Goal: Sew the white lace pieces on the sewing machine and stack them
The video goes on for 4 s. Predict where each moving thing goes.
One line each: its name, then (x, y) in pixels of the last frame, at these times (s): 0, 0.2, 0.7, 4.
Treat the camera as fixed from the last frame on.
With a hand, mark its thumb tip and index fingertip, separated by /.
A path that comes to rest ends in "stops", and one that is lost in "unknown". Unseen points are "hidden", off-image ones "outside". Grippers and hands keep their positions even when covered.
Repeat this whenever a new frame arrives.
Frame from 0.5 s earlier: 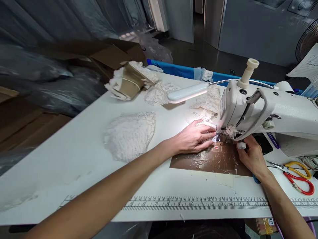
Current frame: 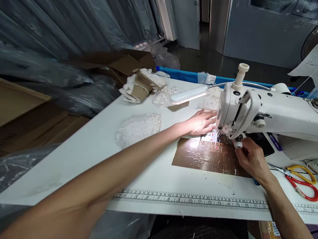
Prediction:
white lace piece: (209, 131) (208, 129) (202, 131) (207, 127)
left hand: (214, 128)/(217, 125) (211, 122)/(216, 120) (197, 128)/(199, 119) (210, 175)/(204, 174)
right hand: (237, 145)/(234, 150) (231, 160)/(226, 164) (161, 224)/(149, 221) (214, 184)/(205, 168)

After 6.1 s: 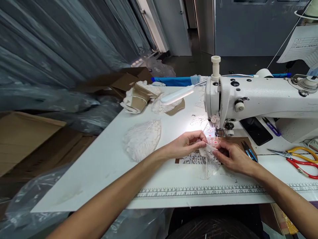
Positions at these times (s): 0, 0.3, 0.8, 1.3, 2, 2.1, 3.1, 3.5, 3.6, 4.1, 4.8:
white lace piece: (203, 157) (197, 151) (199, 150) (206, 153) (207, 148) stops
left hand: (208, 142)/(205, 146) (212, 137)/(210, 138) (213, 136)/(211, 131) (207, 158)/(210, 156) (209, 147)/(210, 149) (209, 151)/(211, 153) (208, 150)/(206, 155) (209, 151)/(207, 156) (209, 151)/(207, 155) (208, 154)/(205, 158) (209, 152)/(207, 155)
right hand: (213, 151)/(217, 157) (207, 150)/(211, 147) (215, 150)/(211, 148) (219, 150)/(212, 141) (220, 158)/(210, 157) (221, 158)/(211, 159) (222, 148)/(212, 142) (220, 149)/(213, 145) (221, 148)/(214, 144) (220, 149)/(211, 144) (223, 150)/(213, 145)

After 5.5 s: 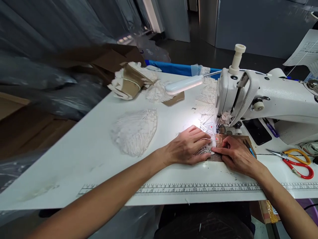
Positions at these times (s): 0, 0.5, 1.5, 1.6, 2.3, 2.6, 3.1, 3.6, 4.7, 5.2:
white lace piece: (205, 146) (207, 144) (208, 145) (208, 145) (208, 141) (209, 141) (209, 141) (209, 140) (209, 138) (207, 134)
left hand: (212, 155)/(211, 146) (211, 150)/(213, 140) (211, 149)/(212, 141) (212, 148)/(213, 140) (212, 138)/(215, 134) (210, 137)/(215, 134) (210, 139)/(216, 134) (212, 139)/(215, 134) (212, 140)/(215, 134) (211, 139)/(213, 138)
right hand: (222, 153)/(211, 150) (223, 152)/(210, 150) (221, 152)/(211, 150) (220, 152)/(211, 149) (221, 149)/(212, 144) (220, 150)/(212, 145) (221, 151)/(211, 143) (222, 149)/(211, 142) (220, 146)/(213, 142) (220, 145)/(213, 140)

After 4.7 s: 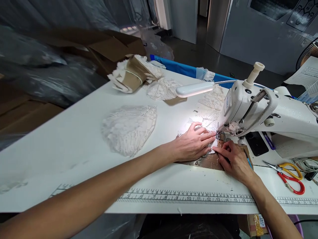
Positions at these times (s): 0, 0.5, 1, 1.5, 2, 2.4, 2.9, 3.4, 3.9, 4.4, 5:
white lace piece: (209, 144) (207, 140) (206, 136) (208, 132) stops
left hand: (212, 146)/(215, 140) (212, 145)/(213, 144) (215, 143)/(212, 141) (212, 147)/(212, 147) (213, 141)/(212, 142) (213, 144)/(211, 145) (214, 143)/(212, 144) (217, 141)/(211, 142) (217, 140)/(214, 142) (215, 142)/(213, 144) (215, 143)/(213, 145)
right hand: (219, 154)/(212, 149) (219, 153)/(212, 146) (220, 149)/(215, 140) (229, 145)/(229, 147) (219, 152)/(213, 145) (219, 154)/(213, 147) (239, 142)/(232, 139) (246, 157)/(241, 152) (218, 151)/(214, 143) (220, 152)/(213, 146) (220, 152)/(214, 147)

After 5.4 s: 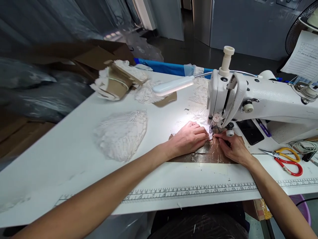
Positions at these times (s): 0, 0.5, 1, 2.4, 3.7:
right hand: (219, 139)/(213, 137) (215, 146)/(208, 140) (215, 145)/(208, 139) (213, 144)/(209, 136) (224, 136)/(221, 139)

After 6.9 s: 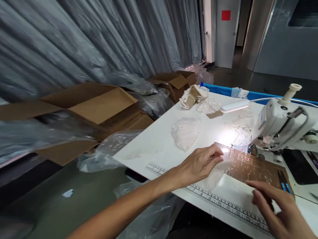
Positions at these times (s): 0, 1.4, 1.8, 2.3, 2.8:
white lace piece: (214, 176) (240, 160) (230, 155) (237, 161) (238, 165)
left hand: (221, 157)/(221, 158) (242, 167)/(246, 159) (247, 164)/(250, 164) (245, 163)/(243, 166) (246, 163)/(245, 165)
right hand: (255, 196)/(247, 183) (250, 160)/(251, 163) (248, 167)/(244, 166) (257, 163)/(248, 155) (250, 165)/(243, 154)

